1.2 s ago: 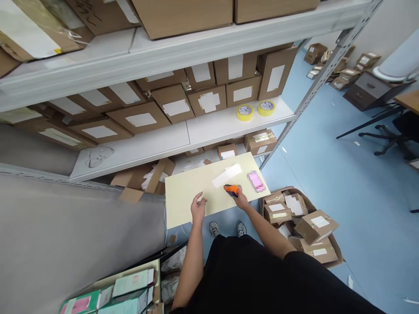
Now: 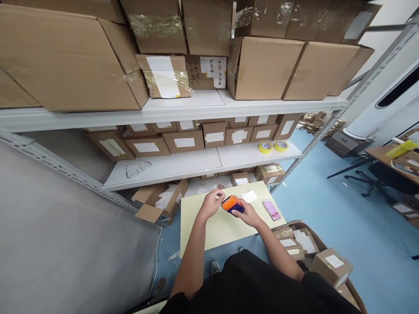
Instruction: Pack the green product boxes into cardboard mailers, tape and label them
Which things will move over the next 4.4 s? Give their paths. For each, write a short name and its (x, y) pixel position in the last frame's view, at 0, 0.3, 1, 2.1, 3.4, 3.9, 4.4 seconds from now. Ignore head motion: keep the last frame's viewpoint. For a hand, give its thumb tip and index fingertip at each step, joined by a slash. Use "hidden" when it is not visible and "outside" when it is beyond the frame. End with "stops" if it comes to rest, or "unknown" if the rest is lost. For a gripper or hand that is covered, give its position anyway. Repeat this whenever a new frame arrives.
orange and blue tape dispenser: (232, 205) (239, 198) (251, 185) (247, 155) hidden hidden hidden
left hand: (225, 195)/(226, 198) (232, 190)/(231, 191) (251, 174)/(252, 171) (238, 194)/(232, 185) outside outside outside
right hand: (233, 212)/(233, 204) (240, 204)/(240, 199) (254, 188)/(252, 186) (250, 156)/(249, 153) (167, 303)/(155, 293) outside outside

